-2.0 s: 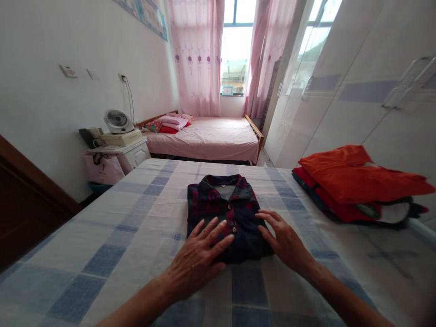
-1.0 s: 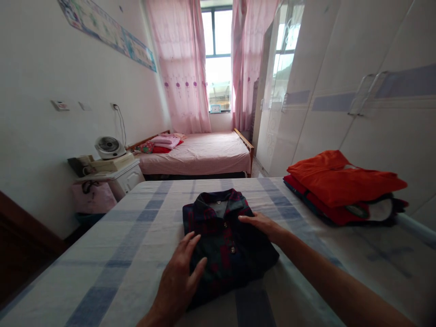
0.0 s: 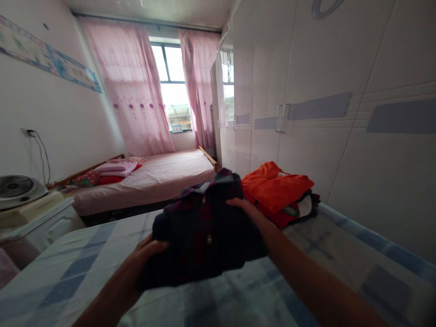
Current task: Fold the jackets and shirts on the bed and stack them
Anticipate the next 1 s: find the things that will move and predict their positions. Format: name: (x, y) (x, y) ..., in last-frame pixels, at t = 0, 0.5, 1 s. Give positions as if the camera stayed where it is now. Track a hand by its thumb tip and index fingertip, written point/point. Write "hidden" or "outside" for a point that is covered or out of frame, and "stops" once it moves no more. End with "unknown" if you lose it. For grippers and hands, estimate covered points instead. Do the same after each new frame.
dark plaid shirt: (204, 232) (276, 184) (275, 185)
left hand: (169, 240)/(174, 229) (235, 190)/(231, 183) (210, 260)/(215, 248)
right hand: (226, 203)/(221, 205) (285, 179)/(283, 179) (295, 198)/(304, 188)

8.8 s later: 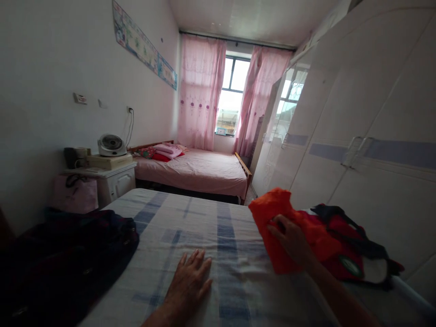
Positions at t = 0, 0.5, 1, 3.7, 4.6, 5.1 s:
orange jacket: (293, 232) (186, 266) (207, 270) (103, 235) (91, 251) (91, 251)
red jacket with green badge: (344, 250) (344, 250) (344, 250) (344, 250) (335, 246) (310, 254)
left hand: (208, 281)/(213, 262) (205, 271)/(205, 260) unknown
right hand: (273, 224)/(276, 227) (245, 208)/(249, 211) (272, 250)/(269, 248) (267, 258)/(262, 253) (311, 233)/(310, 232) (279, 199)/(272, 193)

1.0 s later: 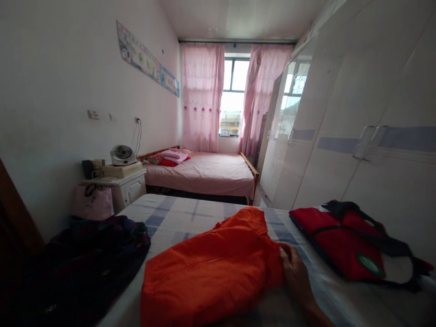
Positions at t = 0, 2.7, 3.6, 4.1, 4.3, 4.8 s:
orange jacket: (215, 268) (111, 235) (155, 230) stops
red jacket with green badge: (347, 243) (347, 243) (342, 241) (283, 239) (241, 281) (250, 283)
right hand: (280, 247)/(277, 245) (276, 256)/(270, 250) (321, 228)/(320, 227) (280, 195)/(274, 189) (267, 231)/(264, 224) (290, 251)/(284, 246)

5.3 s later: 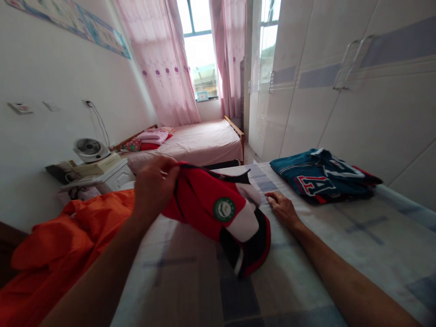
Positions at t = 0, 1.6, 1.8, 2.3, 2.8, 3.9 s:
red jacket with green badge: (211, 207) outside (93, 228) stops
teal varsity jacket: (320, 177) (320, 177) (320, 177) (320, 177) (309, 175) (246, 215)
left hand: (178, 173)/(177, 172) (114, 246)/(116, 240) (139, 232)/(139, 229) (196, 233)/(200, 227) (195, 232)/(200, 226) (190, 230)/(191, 218)
right hand: (269, 198)/(264, 195) (269, 199)/(266, 196) (269, 199)/(265, 196) (307, 171)/(307, 163) (304, 168)/(314, 168) (285, 187)/(275, 192)

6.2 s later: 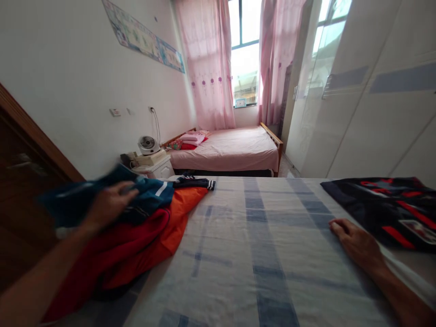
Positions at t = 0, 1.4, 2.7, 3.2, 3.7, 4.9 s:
black jacket with red print: (388, 209) (411, 212) (255, 240) (255, 240) (261, 231) (266, 246)
right hand: (332, 225)/(330, 226) (373, 212)/(383, 210) (378, 251)/(370, 238) unknown

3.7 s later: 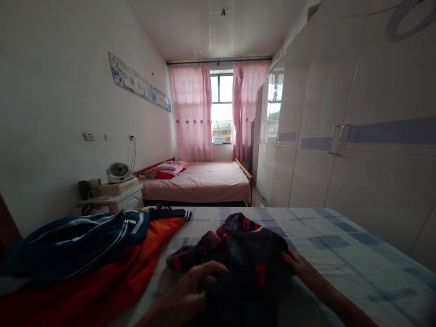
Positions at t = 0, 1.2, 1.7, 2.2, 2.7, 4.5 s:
black jacket with red print: (235, 259) (239, 272) (253, 278) (249, 286) (250, 293) hidden
left hand: (218, 287)/(223, 285) (244, 260)/(243, 256) (186, 276)/(179, 285) (203, 306)/(210, 295) (204, 310)/(207, 305) unknown

